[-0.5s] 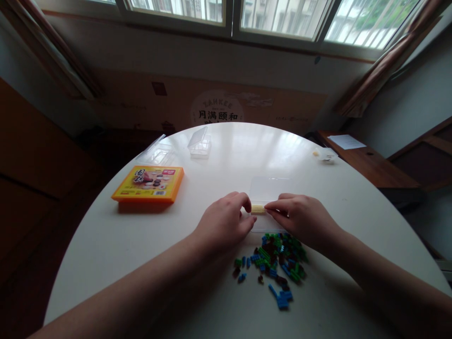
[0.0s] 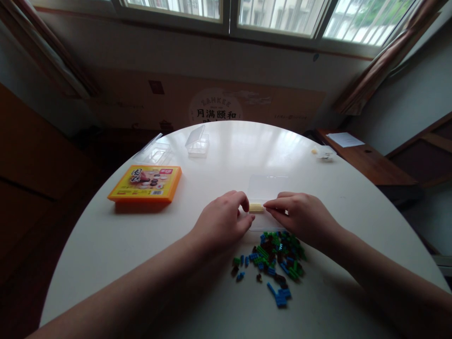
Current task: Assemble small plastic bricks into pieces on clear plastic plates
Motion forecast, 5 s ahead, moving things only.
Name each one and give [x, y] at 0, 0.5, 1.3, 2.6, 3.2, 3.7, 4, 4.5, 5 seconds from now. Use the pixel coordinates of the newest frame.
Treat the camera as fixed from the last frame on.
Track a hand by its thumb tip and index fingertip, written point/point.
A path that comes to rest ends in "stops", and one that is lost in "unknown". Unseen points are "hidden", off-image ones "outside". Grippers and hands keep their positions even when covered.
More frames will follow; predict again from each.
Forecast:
tiny cream brick: hidden hidden hidden [277, 225] [274, 222] [277, 220] [277, 221] [280, 223] [276, 207]
left hand: [251, 217]/[247, 214] [252, 210]/[244, 212] [248, 207]/[242, 208] [273, 231]/[277, 227] [273, 224]/[276, 225] [269, 225]/[276, 224] [269, 230]/[279, 224] [255, 201]/[258, 204] [253, 210]/[243, 208]
right hand: [271, 209]/[267, 215] [282, 285]/[295, 299] [271, 298]/[288, 310] [279, 225]/[278, 231] [283, 223]/[277, 218] [282, 226]/[275, 227] [280, 231]/[275, 228] [281, 223]/[281, 231] [279, 209]/[277, 213]

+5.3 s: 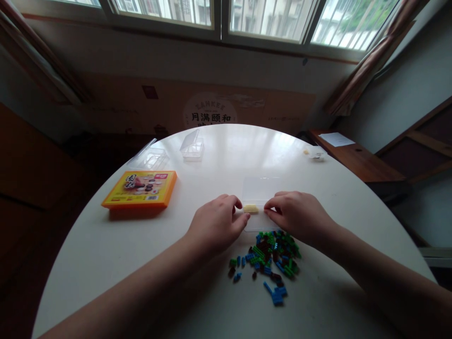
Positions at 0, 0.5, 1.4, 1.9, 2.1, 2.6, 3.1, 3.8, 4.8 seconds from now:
right hand: [269, 210]/[266, 214] [272, 213]/[264, 216] [267, 210]/[259, 214] [268, 210]/[260, 212] [267, 211]/[259, 213] [269, 210]/[260, 213] [267, 211]/[259, 213] stops

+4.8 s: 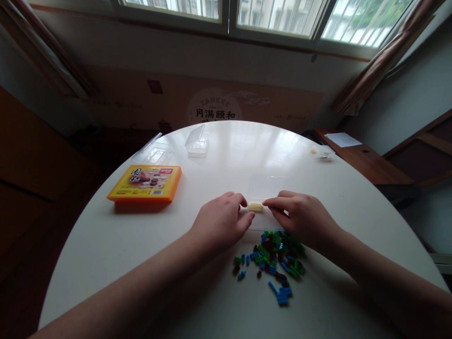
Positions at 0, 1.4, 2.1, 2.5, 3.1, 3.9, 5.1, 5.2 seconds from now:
clear plastic hinged box: [266, 212] [268, 208] [271, 210] [266, 209] [263, 207] [262, 204] [326, 165] [325, 164]
row of cream bricks: [256, 206] [258, 207] [258, 207] [258, 207] [256, 205] [255, 202] [321, 160] [320, 159]
left hand: [252, 213]/[245, 209] [260, 232]/[253, 170] [257, 229]/[259, 201] [253, 226]/[258, 203] [251, 221]/[255, 201] [253, 220]/[248, 178] [252, 217]/[248, 180] [251, 216]/[250, 180]
right hand: [273, 209]/[263, 209] [295, 173]/[278, 167] [286, 223]/[275, 210] [277, 227]/[271, 219] [271, 223]/[265, 219] [271, 218]/[267, 222] [341, 170]/[333, 166] [340, 169]/[332, 165]

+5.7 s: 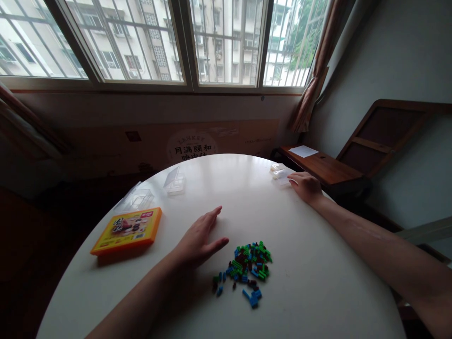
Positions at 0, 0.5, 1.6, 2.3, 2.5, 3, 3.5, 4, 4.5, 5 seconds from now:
clear plastic hinged box: [175, 184] [175, 184] [175, 184] [176, 174] [178, 175] [204, 189] [226, 218] [228, 224] stops
left hand: [226, 240]/[223, 208] [221, 231]/[223, 214] [206, 195]/[207, 181] [185, 176]/[174, 169] [183, 179]/[173, 172] [199, 185]/[203, 180] [218, 213]/[224, 209] [219, 216]/[219, 205] [225, 230]/[217, 207] [225, 231]/[216, 210]
right hand: [293, 180]/[288, 177] [283, 193]/[273, 188] [252, 204]/[244, 197] [258, 198]/[250, 201] [258, 198]/[250, 201] [257, 194]/[250, 189] [236, 218]/[231, 212] [242, 231]/[230, 201] [238, 232]/[233, 199] [239, 233]/[233, 206]

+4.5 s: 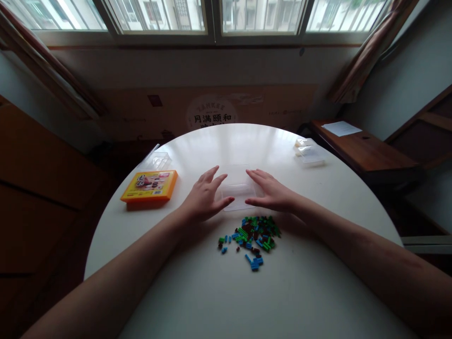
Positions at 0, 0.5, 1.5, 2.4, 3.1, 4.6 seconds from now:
small blue brick: [254, 266] [254, 266] hidden [226, 198] hidden [228, 199]
left hand: [232, 199]/[228, 177] [233, 200]/[226, 180] [259, 268]/[253, 260] [228, 199]/[224, 198] [226, 196]/[228, 198] [232, 236]/[232, 240]

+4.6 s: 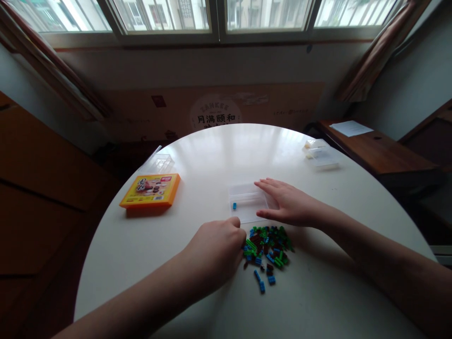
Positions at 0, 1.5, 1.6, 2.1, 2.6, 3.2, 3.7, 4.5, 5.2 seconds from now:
clear plastic hinged box: [248, 203] [248, 203] [248, 203] [240, 214] [238, 214] [240, 204] stops
left hand: [239, 248]/[239, 252] [235, 212]/[237, 204] [232, 209]/[227, 202] [241, 225]/[234, 204] [242, 224]/[233, 197] stops
right hand: [257, 216]/[253, 185] [260, 212]/[256, 212] [260, 209]/[257, 209] [257, 208]/[256, 210] [252, 210]/[243, 214] [250, 210]/[246, 212] [247, 210]/[241, 211] [249, 209]/[240, 208] [259, 213]/[247, 218]

